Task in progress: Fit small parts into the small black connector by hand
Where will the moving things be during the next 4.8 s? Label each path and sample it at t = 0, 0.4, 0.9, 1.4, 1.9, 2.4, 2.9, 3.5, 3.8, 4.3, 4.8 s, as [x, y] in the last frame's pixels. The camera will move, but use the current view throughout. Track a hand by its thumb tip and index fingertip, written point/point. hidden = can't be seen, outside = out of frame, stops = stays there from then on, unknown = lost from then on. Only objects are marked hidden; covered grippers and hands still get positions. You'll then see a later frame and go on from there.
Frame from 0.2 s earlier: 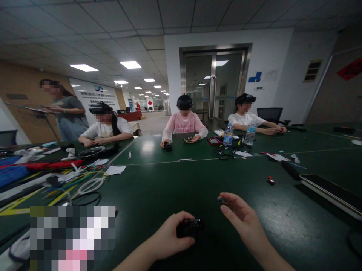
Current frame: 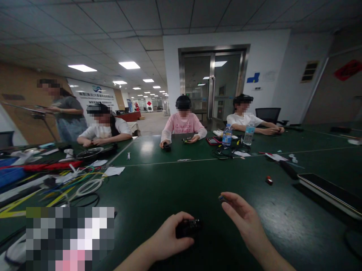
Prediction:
small USB dongle: [221, 199] [222, 199] [198, 228] [195, 229] [196, 232] [195, 230] [195, 231] [195, 229] [196, 233] [196, 231] [219, 200]
right hand: [222, 203]/[220, 195] [222, 204]/[220, 194] [202, 232]/[196, 224] [199, 236]/[191, 228] [200, 242]/[191, 229] [202, 240]/[192, 226] [203, 238]/[193, 228] [203, 239]/[194, 227] [201, 241]/[194, 228] [200, 240]/[193, 232] [219, 203]/[218, 195]

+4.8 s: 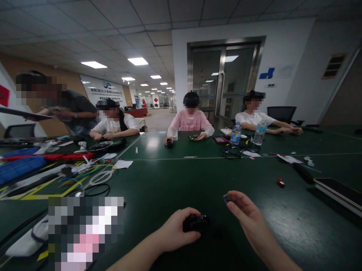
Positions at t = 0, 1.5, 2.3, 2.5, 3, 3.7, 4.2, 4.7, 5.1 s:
small USB dongle: [227, 198] [222, 202] [203, 227] [205, 224] [202, 224] [203, 226] stops
right hand: [227, 202]/[226, 194] [224, 206]/[221, 197] [207, 234]/[200, 226] [208, 231]/[202, 224] [209, 238]/[200, 218] [210, 232]/[203, 222] [211, 237]/[202, 224] [210, 239]/[203, 228] [215, 239]/[204, 223]

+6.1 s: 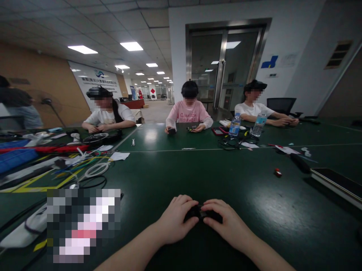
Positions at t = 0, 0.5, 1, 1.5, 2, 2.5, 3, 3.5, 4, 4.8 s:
black mouse-like device: [197, 212] [197, 213] [197, 214] [198, 212] [197, 213] [196, 211] [196, 212] [197, 213] [196, 214] [198, 204]
small USB dongle: [203, 214] [203, 215] [203, 214] [210, 202] [236, 184] [238, 184] [224, 189] [202, 214] [202, 214] [202, 203]
right hand: [207, 220]/[200, 211] [206, 221]/[200, 212] [205, 220]/[199, 212] [213, 204]/[208, 197] [237, 185]/[235, 179] [240, 184]/[237, 179] [226, 192]/[224, 183] [206, 219]/[199, 212] [206, 220]/[199, 212] [207, 214]/[199, 197]

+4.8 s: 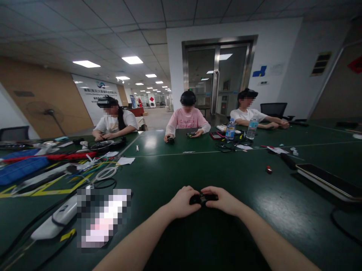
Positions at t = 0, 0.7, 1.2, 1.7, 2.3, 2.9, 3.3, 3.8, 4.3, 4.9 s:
right hand: [207, 207]/[201, 194] [207, 207]/[201, 200] stops

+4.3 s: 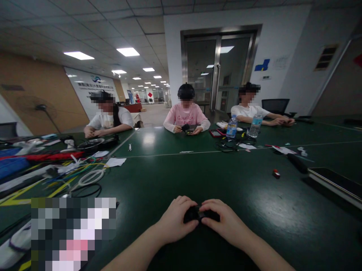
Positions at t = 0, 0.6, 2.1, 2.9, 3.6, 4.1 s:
small USB dongle: [201, 215] [202, 213] [228, 185] [225, 186] [216, 192] [200, 214]
right hand: [205, 221]/[199, 213] [205, 219]/[199, 212] [230, 186]/[228, 180] [228, 186]/[226, 181] [218, 195]/[216, 187] [204, 217]/[199, 210]

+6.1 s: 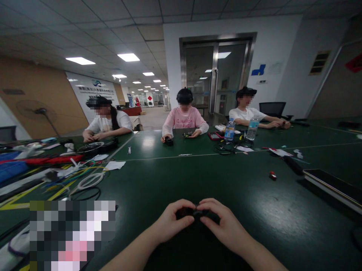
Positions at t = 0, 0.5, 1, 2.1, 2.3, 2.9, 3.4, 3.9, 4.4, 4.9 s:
left hand: [194, 220]/[196, 210] [193, 219]/[197, 211] [192, 219]/[195, 207] [195, 227]/[198, 211] [195, 227]/[198, 212] [194, 228]/[196, 205] [195, 224]/[196, 208] [194, 219]/[196, 206] [195, 224]/[196, 208] [194, 228]/[197, 208]

